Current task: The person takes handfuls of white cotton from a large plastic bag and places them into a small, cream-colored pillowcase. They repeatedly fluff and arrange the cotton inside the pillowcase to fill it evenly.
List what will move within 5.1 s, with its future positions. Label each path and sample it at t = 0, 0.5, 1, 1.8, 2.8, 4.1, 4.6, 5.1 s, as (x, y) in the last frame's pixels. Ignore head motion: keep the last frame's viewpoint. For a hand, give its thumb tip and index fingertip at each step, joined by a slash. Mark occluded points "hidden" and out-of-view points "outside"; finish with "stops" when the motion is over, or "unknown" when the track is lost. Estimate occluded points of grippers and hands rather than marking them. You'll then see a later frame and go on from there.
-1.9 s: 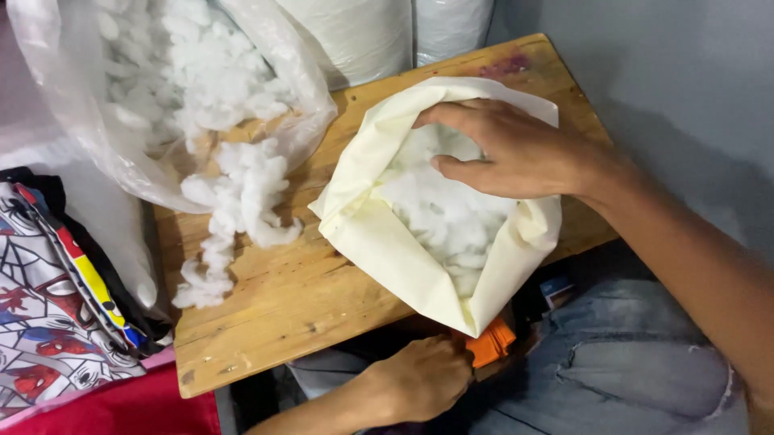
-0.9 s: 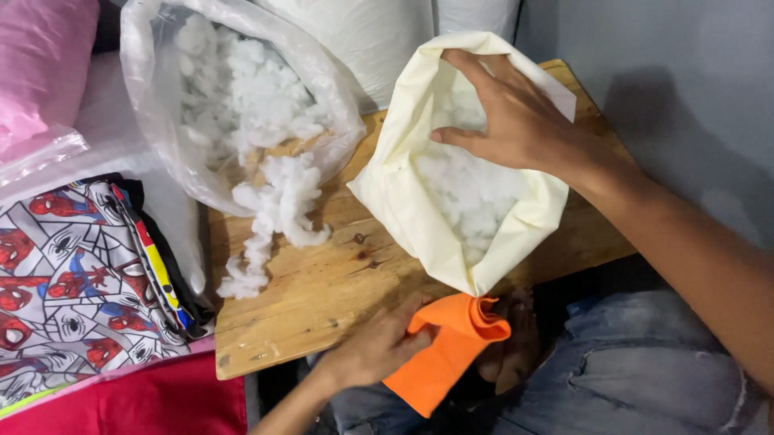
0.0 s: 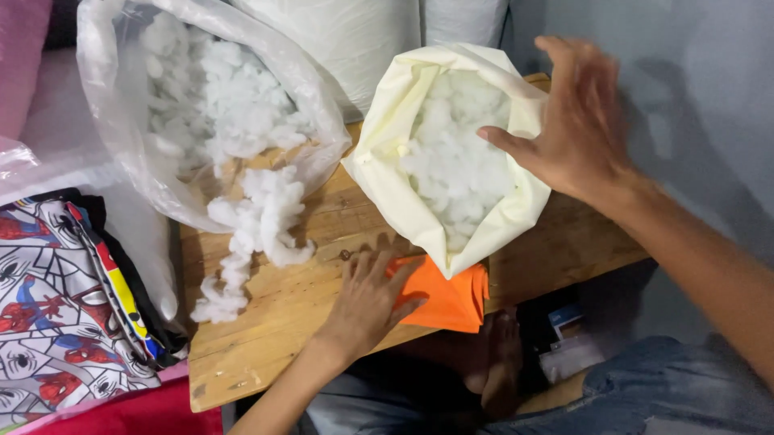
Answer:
cream pillowcase: (450, 157) (436, 161) (449, 168) (453, 184) (450, 186) (437, 176) (444, 184) (438, 185)
folded orange cloth: (443, 297) (479, 298) stops
left hand: (424, 296)/(418, 259) (430, 266)/(434, 237) (421, 302)/(423, 271) (376, 157)/(351, 171) (367, 173)/(352, 190) (431, 203)/(439, 189) (413, 194)/(417, 196) (424, 205)/(426, 192)
right hand: (486, 137)/(540, 44) (517, 110)/(507, 86) (552, 104)/(544, 91) (430, 216)/(411, 187) (425, 234)/(386, 164) (462, 215)/(462, 206) (491, 224)/(501, 217) (479, 197)/(461, 178)

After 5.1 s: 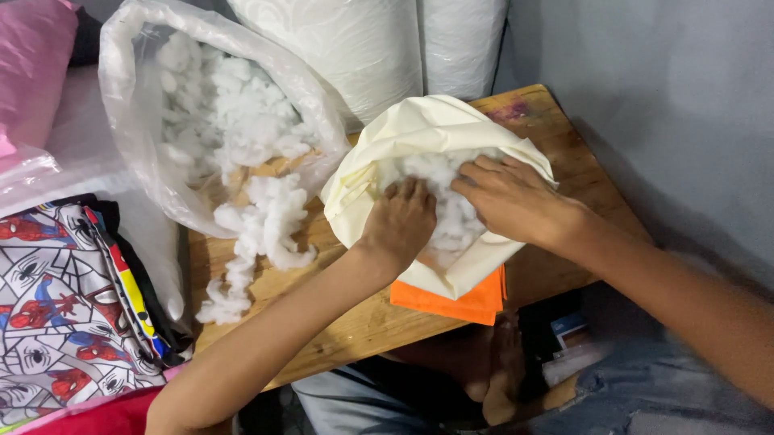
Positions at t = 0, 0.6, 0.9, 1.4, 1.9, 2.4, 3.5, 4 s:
tuft of white cotton: (275, 198) (275, 198) (275, 198) (275, 198) (275, 198) (296, 213) (301, 217) (435, 154)
left hand: (424, 212)/(426, 200) (448, 218)/(433, 194) (434, 219)/(434, 190) (366, 216)/(383, 172) (261, 201)/(261, 180) (312, 248)/(294, 204) (327, 255)/(320, 174) (432, 174)/(429, 141)
right hand: (477, 205)/(460, 186) (455, 197)/(449, 189) (451, 202)/(445, 185) (456, 140)/(426, 100) (417, 167)/(396, 152) (414, 152)/(388, 139) (399, 193)/(388, 154) (464, 151)/(453, 139)

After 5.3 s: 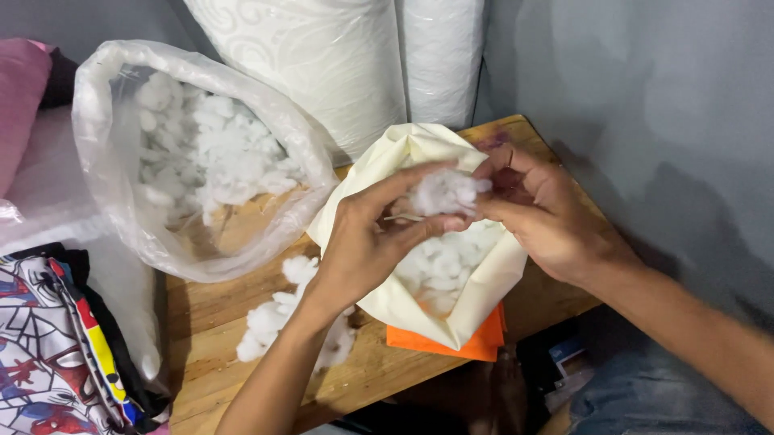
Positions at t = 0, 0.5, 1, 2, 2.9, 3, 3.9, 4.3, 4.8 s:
tuft of white cotton: (445, 193) (534, 126) (439, 201) hidden hidden hidden hidden hidden hidden
clump of white cotton: hidden hidden hidden hidden (311, 283) (315, 270) (340, 225) (327, 171) (386, 186)
left hand: (462, 228)/(456, 163) (406, 215)/(414, 187) (459, 232)/(457, 178) (415, 204)/(420, 193) (318, 258)/(306, 235) (337, 294)/(325, 246) (337, 225)/(326, 203) (328, 174)/(319, 159) (380, 192)/(371, 178)
right hand: (468, 202)/(483, 189) (541, 131)/(568, 129) (450, 206)/(473, 195) (453, 188)/(456, 187) (469, 208)/(451, 217) (465, 214)/(449, 219) (401, 299)/(403, 189) (446, 205)/(450, 195) (437, 244)/(433, 167)

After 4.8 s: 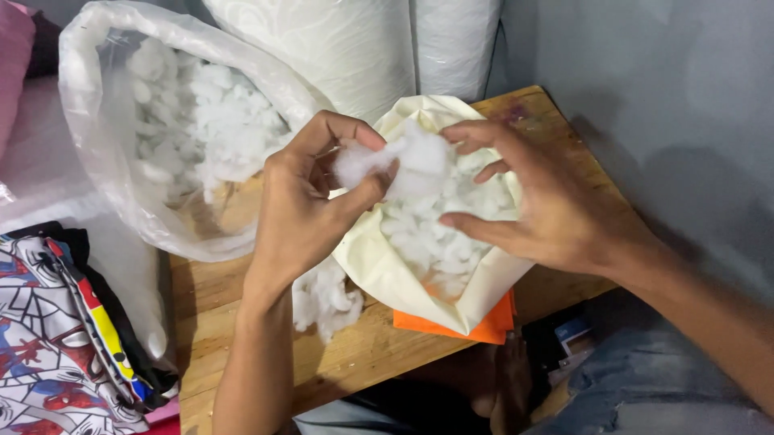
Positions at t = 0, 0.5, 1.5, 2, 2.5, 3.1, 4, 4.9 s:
clump of white cotton: (393, 163) (353, 152) (412, 169) (376, 152) (414, 211) (419, 205) (404, 181) (285, 122)
left hand: (385, 170)/(376, 154) (329, 163)/(308, 144) (423, 159)/(419, 161) (390, 145)/(389, 140) (443, 228)/(420, 205) (422, 218)/(416, 190) (425, 191)/(425, 160) (309, 116)/(294, 103)
right hand: (446, 226)/(444, 142) (444, 176)/(444, 177) (460, 181)/(466, 170) (462, 204)/(463, 197) (469, 177)/(459, 167) (445, 209)/(428, 189) (430, 214)/(429, 160) (471, 165)/(474, 155)

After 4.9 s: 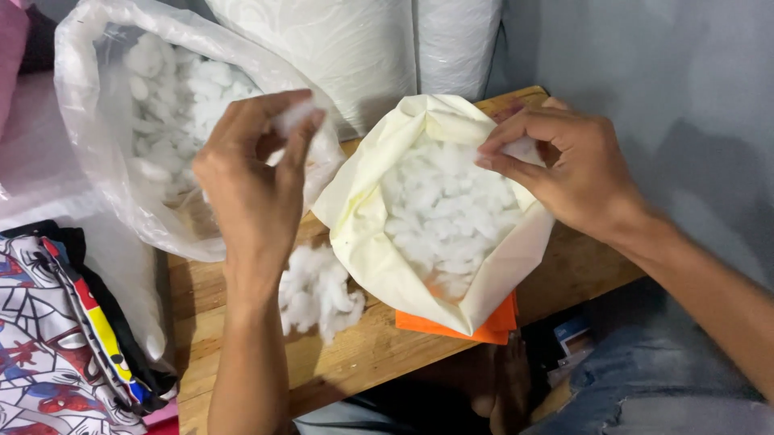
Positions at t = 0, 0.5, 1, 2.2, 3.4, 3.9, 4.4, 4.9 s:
strip of white cotton: hidden hidden hidden (327, 289) (327, 289) (319, 288) (324, 286) (357, 239)
left hand: (321, 112)/(305, 98) (443, 226)/(439, 210) (432, 235)/(427, 226) (319, 286)/(320, 269) (356, 317)/(325, 282) (316, 301)/(317, 291) (336, 310)/(310, 261) (292, 296)/(298, 274)
right hand: (481, 164)/(485, 153) (499, 181)/(487, 180) (476, 190)/(476, 190) (478, 218)/(470, 203) (416, 259)/(402, 243) (360, 303)/(326, 285) (358, 289)/(334, 272) (377, 231)/(367, 210)

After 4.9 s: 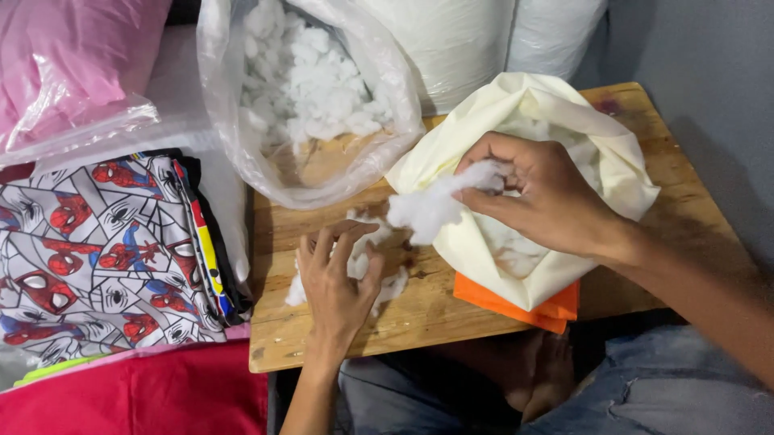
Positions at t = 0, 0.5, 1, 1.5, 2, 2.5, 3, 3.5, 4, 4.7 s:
strip of white cotton: (445, 197) (564, 154) (616, 146) (608, 137) (653, 142) (673, 126) (667, 127) (616, 140) (629, 123) (623, 151)
left hand: (368, 247)/(377, 227) (529, 162)/(518, 151) (604, 150)/(596, 130) (547, 133)/(535, 123) (404, 59)/(408, 52) (524, 132)/(518, 106) (517, 165)/(530, 150) (569, 170)/(583, 124) (536, 133)/(557, 104) (542, 133)/(560, 109)
right hand: (465, 192)/(458, 172) (551, 176)/(570, 118) (598, 155)/(602, 146) (610, 157)/(615, 144) (636, 152)/(639, 132) (645, 128)/(673, 107) (627, 150)/(648, 119) (612, 153)/(629, 140) (622, 143)/(633, 118) (588, 160)/(584, 150)

